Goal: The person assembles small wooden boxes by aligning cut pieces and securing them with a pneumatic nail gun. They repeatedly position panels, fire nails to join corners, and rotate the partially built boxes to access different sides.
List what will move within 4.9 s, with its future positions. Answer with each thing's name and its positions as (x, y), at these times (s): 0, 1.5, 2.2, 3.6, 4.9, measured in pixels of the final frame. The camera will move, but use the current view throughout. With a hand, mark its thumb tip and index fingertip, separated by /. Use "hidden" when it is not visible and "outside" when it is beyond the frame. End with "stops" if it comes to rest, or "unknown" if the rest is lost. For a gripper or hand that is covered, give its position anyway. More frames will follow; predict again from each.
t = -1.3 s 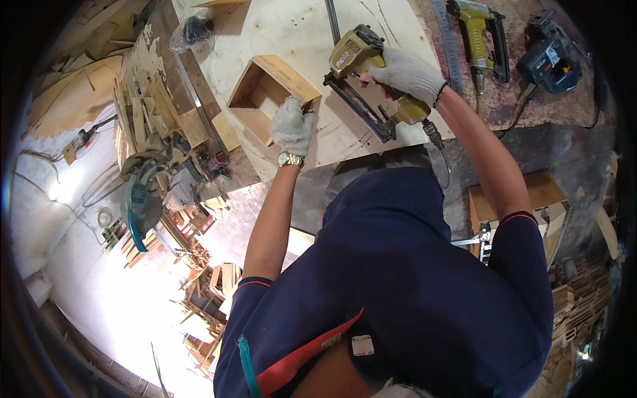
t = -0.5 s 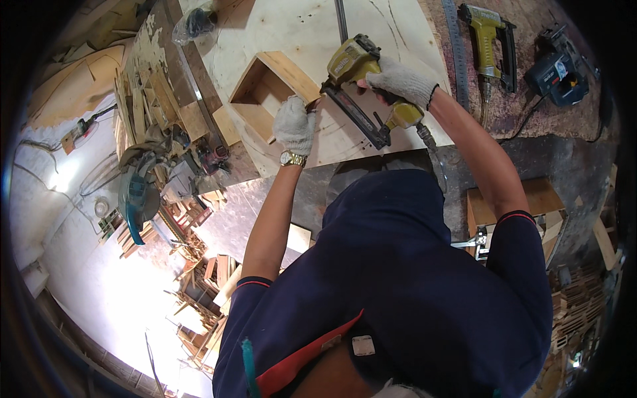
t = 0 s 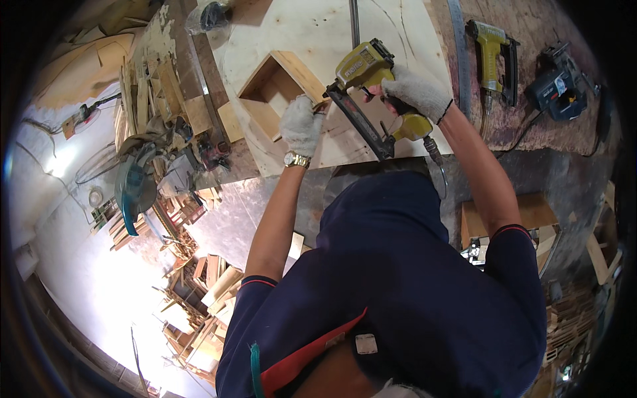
yellow pneumatic nail gun: (372, 92) (430, 97) (433, 104) (433, 104) (282, 91)
small open wooden box: (282, 94) (291, 87) (275, 114) (283, 79) (282, 81)
left hand: (326, 109)/(309, 105) (294, 135)/(285, 121) (265, 123)/(292, 109) (299, 93)/(265, 89) (295, 96)/(261, 92)
right hand: (368, 86)/(370, 89) (425, 98)/(450, 79) (301, 145)/(290, 77) (308, 99)/(254, 85) (312, 93)/(304, 62)

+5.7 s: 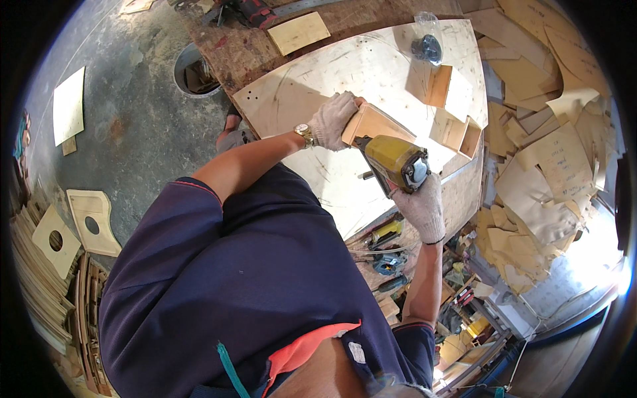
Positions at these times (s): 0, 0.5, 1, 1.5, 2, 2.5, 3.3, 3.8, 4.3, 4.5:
yellow pneumatic nail gun: (392, 163) (407, 149) (403, 141) (409, 152) (402, 233) (373, 227) (390, 179) (378, 174) (372, 172) (382, 196)
small open wooden box: (377, 128) (369, 131) (366, 129) (367, 130) (382, 115) (371, 123) stops
left hand: (363, 140)/(364, 105) (359, 136)/(364, 104) (359, 138)/(364, 104) (358, 140)/(363, 105) (357, 151)/(389, 137) (325, 132)/(350, 109) (324, 130)/(354, 114) (329, 129)/(355, 115) (323, 142)/(358, 117) (325, 145)/(355, 116)
right hand: (392, 184)/(397, 164) (401, 162)/(404, 150) (398, 155)/(403, 143) (403, 164)/(410, 152) (401, 230)/(405, 228) (375, 222)/(377, 220) (386, 177)/(387, 176) (375, 174)/(379, 172) (368, 173)/(373, 171) (379, 196)/(388, 194)

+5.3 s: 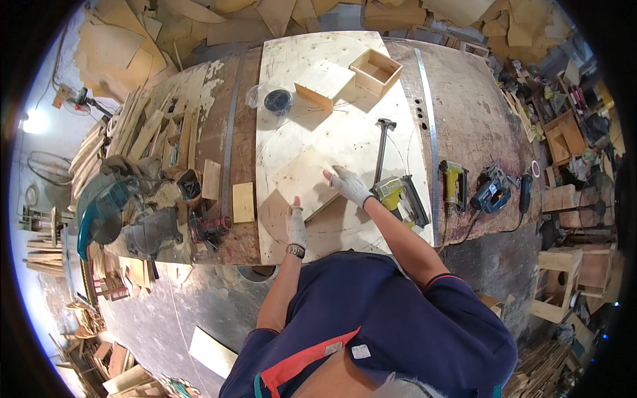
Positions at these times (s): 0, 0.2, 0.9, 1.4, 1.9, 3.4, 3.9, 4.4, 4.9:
small open wooden box: (309, 184) (306, 183) (426, 124) stops
three-sided wooden box frame: (323, 85) (323, 85) (323, 85) (327, 87) (317, 183) (312, 189) stops
small rectangular plywood panel: (243, 202) (243, 202) (243, 202) (243, 202) (243, 202) (338, 208) (321, 210) stops
left hand: (291, 200)/(297, 201) (288, 205)/(298, 199) (318, 226)/(302, 206) (325, 224)/(309, 203) (289, 215)/(270, 209) (313, 221)/(319, 215) (297, 215)/(286, 200) stops
right hand: (324, 173)/(331, 168) (330, 174)/(331, 171) (405, 120)/(418, 111) (340, 91)/(338, 97) (341, 206)/(333, 193) (361, 202)/(360, 200) (350, 202)/(341, 198) stops

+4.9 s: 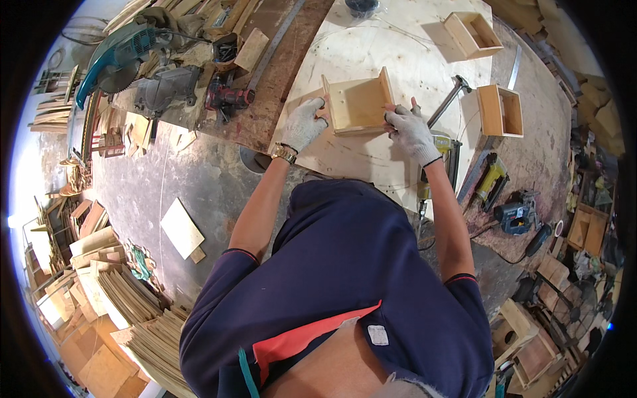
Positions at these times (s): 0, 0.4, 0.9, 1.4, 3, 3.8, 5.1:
left hand: (326, 118)/(327, 98) (327, 118)/(326, 98) (379, 137)/(376, 117) (380, 135)/(372, 121) (380, 144)/(369, 136) (383, 137)/(376, 131) (392, 135)/(385, 129)
right hand: (392, 128)/(389, 124) (393, 130)/(388, 123) (391, 127)/(384, 117) (388, 141)/(388, 123) (383, 143)/(382, 137) (387, 136)/(386, 130) (396, 139)/(396, 136)

